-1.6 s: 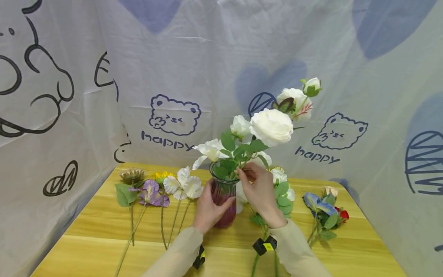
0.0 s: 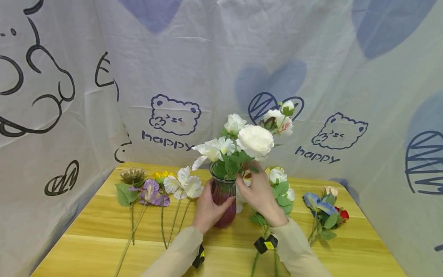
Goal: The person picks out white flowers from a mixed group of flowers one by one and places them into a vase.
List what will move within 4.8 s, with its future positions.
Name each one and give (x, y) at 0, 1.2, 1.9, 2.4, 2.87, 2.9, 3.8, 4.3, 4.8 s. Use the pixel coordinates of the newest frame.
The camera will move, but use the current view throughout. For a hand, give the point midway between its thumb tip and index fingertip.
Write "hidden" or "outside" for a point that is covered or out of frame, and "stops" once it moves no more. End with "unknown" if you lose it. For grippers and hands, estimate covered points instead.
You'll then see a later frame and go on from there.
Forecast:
white peony spray with buds: (260, 142) (254, 149) (253, 155) stops
left hand: (224, 184) (224, 184) (224, 185) (224, 184) (225, 184) (225, 184) (235, 221) (248, 230) (249, 231)
right hand: (236, 169) (240, 166) (244, 175) (244, 176) (265, 185) (266, 186) (280, 213) (274, 219) (276, 214)

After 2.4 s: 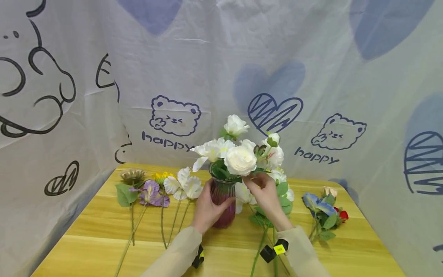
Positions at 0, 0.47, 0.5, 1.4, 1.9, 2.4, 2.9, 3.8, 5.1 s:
large white rose with leafy stem: (282, 197) (282, 197) (282, 197) (282, 197) (282, 197) (281, 201) (284, 201) (287, 199) (301, 179)
left hand: (223, 185) (225, 184) (225, 184) (235, 221) (247, 230) (248, 231) (248, 232) (267, 234) (253, 236)
right hand: (243, 176) (265, 185) (266, 186) (280, 213) (274, 219) (276, 214) (272, 214) (273, 217) (287, 204)

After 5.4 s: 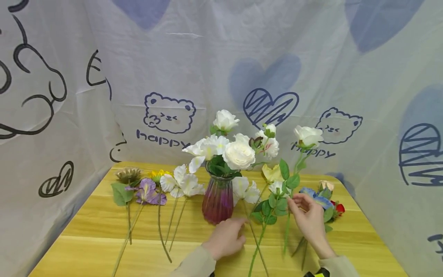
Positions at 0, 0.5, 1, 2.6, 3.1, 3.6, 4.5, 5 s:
large white rose with leafy stem: (296, 174) (300, 165) (294, 145) (253, 134) (237, 146) (244, 136) (255, 116) (239, 127)
left hand: (243, 224) (228, 209) (214, 192) stops
right hand: (284, 196) (282, 190) (266, 179) (223, 158) (219, 164) (224, 163) (227, 152) (220, 163)

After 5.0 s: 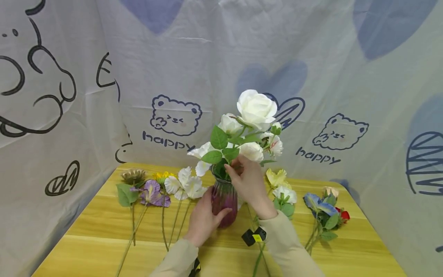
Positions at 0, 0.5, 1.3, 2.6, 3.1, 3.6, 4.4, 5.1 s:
large white rose with leafy stem: (245, 131) (246, 136) (242, 137) (238, 154) (239, 155) (241, 160) stops
left hand: (221, 193) (220, 193) (220, 193) (220, 193) (219, 194) (216, 196) (225, 221) (241, 232)
right hand: (226, 166) (226, 169) (228, 159) (227, 172) (228, 170) (235, 179) (268, 207) (266, 227)

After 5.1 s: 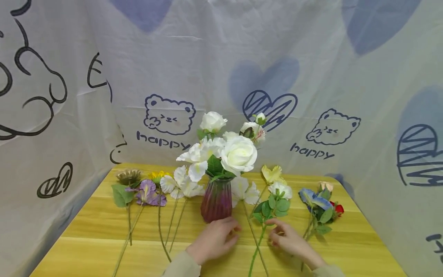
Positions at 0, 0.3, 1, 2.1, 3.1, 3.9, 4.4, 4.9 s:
white iris on thin stem: (244, 195) (244, 195) (243, 195) (244, 193) (253, 185) (281, 170) (266, 152) (198, 122)
left hand: (237, 229) (240, 234) (253, 242) (249, 231) (253, 216) (262, 208) (250, 193) (212, 166)
right hand: (262, 224) (256, 228) (261, 228) (267, 231) (270, 226) (270, 217) (263, 212) (249, 199)

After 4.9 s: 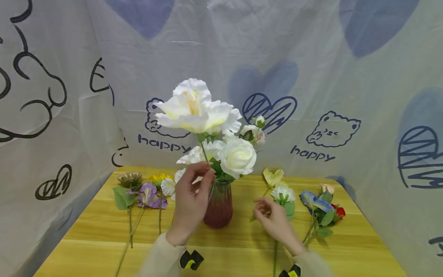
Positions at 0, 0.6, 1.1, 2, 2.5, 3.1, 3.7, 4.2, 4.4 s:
white iris on thin stem: (197, 125) (166, 110) (186, 121) (205, 131) (214, 132) (204, 138) (214, 137) (207, 154) (206, 157)
left hand: (212, 168) (196, 151) (204, 156) (212, 164) (214, 168) (209, 155) (215, 153) (215, 165) (213, 167)
right hand: (249, 202) (221, 186) (215, 184) stops

